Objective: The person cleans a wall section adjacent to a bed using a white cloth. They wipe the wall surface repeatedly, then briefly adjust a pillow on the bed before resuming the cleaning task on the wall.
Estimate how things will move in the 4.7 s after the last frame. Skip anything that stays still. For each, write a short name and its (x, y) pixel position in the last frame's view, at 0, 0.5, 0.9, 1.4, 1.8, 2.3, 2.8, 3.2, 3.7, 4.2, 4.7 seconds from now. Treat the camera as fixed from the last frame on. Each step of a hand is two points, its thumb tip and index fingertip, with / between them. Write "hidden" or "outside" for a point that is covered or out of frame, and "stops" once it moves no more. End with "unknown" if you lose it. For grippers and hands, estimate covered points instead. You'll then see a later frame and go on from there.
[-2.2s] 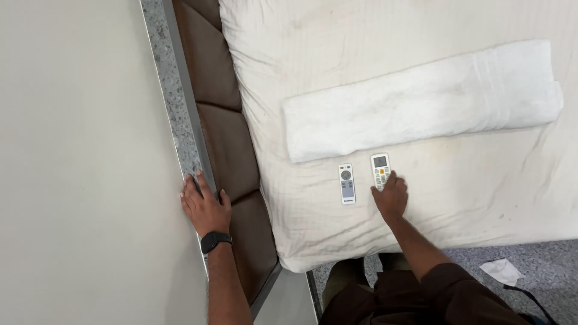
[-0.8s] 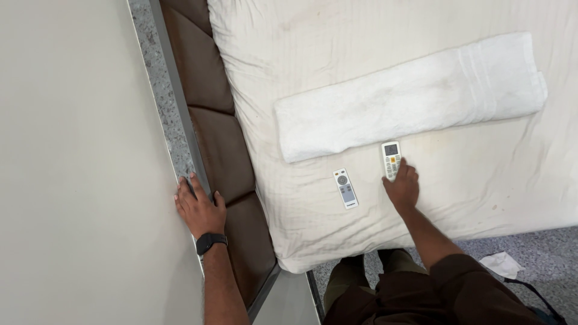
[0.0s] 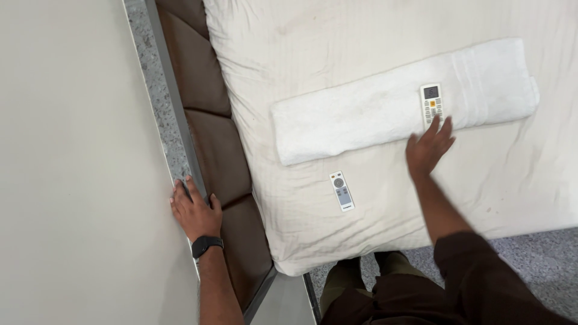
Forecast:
small white and grey remote with round pad: (341, 191) (344, 182) (401, 117) (415, 106) (415, 104) (415, 101) (417, 110) stops
left hand: (211, 197)/(187, 178) (213, 195)/(188, 176) (212, 195)/(187, 177) (212, 195)/(187, 177) (214, 194)/(188, 176) (214, 194)/(189, 176) (215, 193)/(190, 176) (216, 192)/(192, 174) (215, 190)/(193, 169) (200, 197)/(174, 177) (212, 203)/(174, 184)
right hand: (408, 137)/(433, 118) (350, 200)/(355, 181) (385, 140)/(409, 122) (408, 130)/(431, 113) (407, 125)/(447, 101) (405, 122)/(444, 100) (403, 119)/(441, 94) (355, 161)/(359, 131) (371, 207)/(372, 176) (361, 210)/(361, 191) (355, 223)/(356, 203)

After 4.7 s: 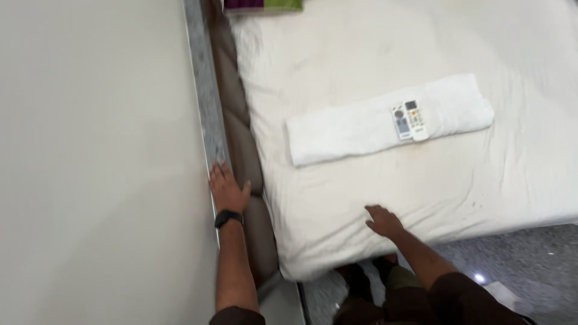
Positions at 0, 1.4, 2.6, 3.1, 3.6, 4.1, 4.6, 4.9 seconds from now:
small white cleaning cloth: (501, 294) (501, 294) (501, 294) (501, 294) (520, 255) (416, 235) (362, 211) (302, 248)
left hand: (248, 182)/(221, 161) (265, 194)/(249, 174) (457, 184)/(476, 171) (475, 170)/(512, 153) (499, 168)/(527, 145) (460, 200)/(461, 177) (312, 223)/(302, 209) (309, 256)/(298, 242)
right hand: (367, 223)/(366, 205) (354, 217)/(352, 190) (409, 210)/(406, 201) (466, 287)/(484, 297) (498, 262)/(500, 267) (402, 237)/(401, 225) (357, 211)/(358, 206) (309, 244)/(300, 234)

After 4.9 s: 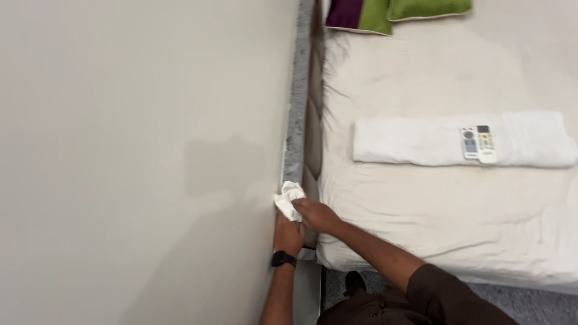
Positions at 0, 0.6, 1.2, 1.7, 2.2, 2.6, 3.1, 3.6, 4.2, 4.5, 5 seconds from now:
small white cleaning cloth: (290, 200) (301, 194) (307, 183) (304, 179) (304, 183) (315, 197) (318, 202) (319, 202) (309, 183) (304, 199) (315, 206)
left hand: (301, 221)/(293, 204) (318, 222)/(310, 210) (324, 222)/(311, 209) (320, 228)/(304, 207) (314, 223)/(306, 209) (311, 223)/(306, 207) (312, 222)/(306, 208) (311, 222)/(306, 207) (311, 224)/(307, 211) (312, 223)/(307, 210) (335, 241)/(324, 230)
right hand: (304, 210)/(297, 198) (316, 200)/(310, 197) (311, 193)/(304, 194) (306, 189)/(297, 186) (308, 188)/(301, 184) (313, 203)/(309, 195) (315, 205)/(313, 197) (313, 208)/(313, 201) (311, 189)/(303, 187) (308, 202)/(299, 199) (325, 200)/(318, 204)

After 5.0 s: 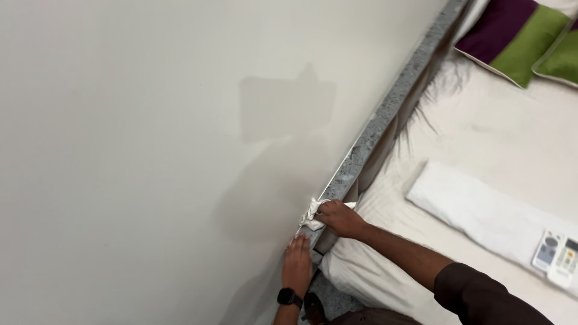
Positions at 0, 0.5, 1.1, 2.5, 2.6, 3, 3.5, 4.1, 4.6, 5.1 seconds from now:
small white cleaning cloth: (314, 213) (348, 167) (323, 208) (322, 246) (322, 245) (320, 245) (325, 232) (315, 228) (310, 222) (322, 212)
left hand: (307, 254)/(306, 237) (308, 262)/(307, 247) (293, 275)/(293, 258) (301, 272)/(304, 241) (300, 272)/(303, 241) (301, 268)/(303, 238) (301, 268)/(302, 237) (302, 261)/(301, 241) (298, 258)/(297, 245) (298, 257)/(300, 243)
right hand: (328, 213)/(319, 211) (344, 185)/(346, 177) (330, 218)/(321, 212) (315, 248)/(318, 241) (314, 248)/(318, 241) (314, 243)/(318, 238) (317, 236)/(326, 228) (309, 237)/(313, 232) (311, 231)/(313, 227) (325, 225)/(323, 221)

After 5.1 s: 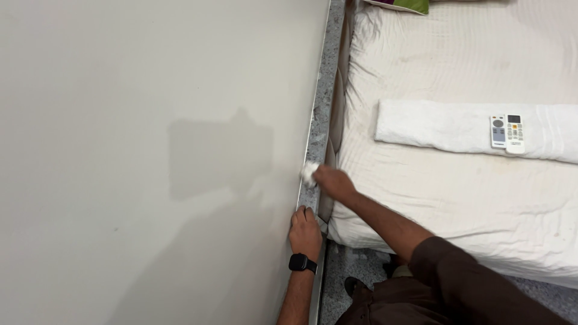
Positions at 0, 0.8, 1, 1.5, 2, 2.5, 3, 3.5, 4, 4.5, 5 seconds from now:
small white cleaning cloth: (310, 173) (301, 193) (310, 162) (313, 159) (304, 172) (303, 179) (304, 171) (308, 135) (313, 82) (307, 184) (311, 181)
left hand: (315, 222)/(310, 209) (314, 220)/(307, 208) (316, 220)/(308, 206) (316, 218)/(308, 206) (314, 219)/(304, 207) (319, 212)/(312, 197) stops
right hand: (319, 182)/(316, 181) (310, 193)/(309, 192) (316, 177)/(314, 175) (319, 174)/(316, 172) (312, 180)/(306, 176) (310, 181)/(302, 178) (310, 174)/(305, 174) (312, 144)/(307, 140) (314, 97)/(310, 89) (316, 183)/(312, 180) (322, 183)/(316, 180)

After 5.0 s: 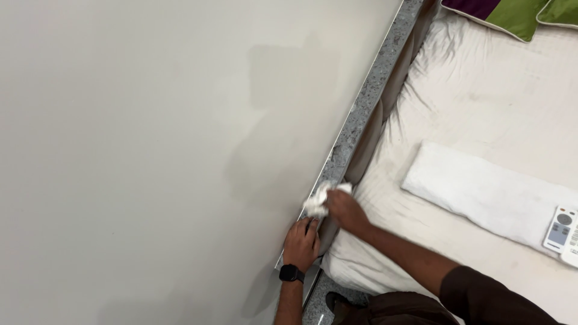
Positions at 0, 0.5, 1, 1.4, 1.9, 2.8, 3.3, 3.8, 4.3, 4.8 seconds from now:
small white cleaning cloth: (321, 199) (318, 203) (319, 208) (317, 218) (322, 231) (316, 242) (318, 213) (323, 205) (329, 199) (336, 192)
left hand: (316, 235)/(316, 221) (312, 232)/(312, 218) (309, 234)/(307, 220) (307, 232)/(303, 218) (310, 231)/(306, 217) (312, 232)/(306, 217) (312, 229)/(307, 216) (308, 223)/(309, 211) (314, 218)/(315, 204) (314, 216)/(317, 202)
right hand: (331, 204)/(326, 199) (327, 213)/(323, 202) (313, 218)/(316, 211) (312, 225)/(317, 217) (309, 241)/(314, 235) (309, 249)/(314, 248) (314, 226)/(319, 221) (321, 212)/(326, 209) (327, 210)/(328, 205) (332, 206)/(331, 201)

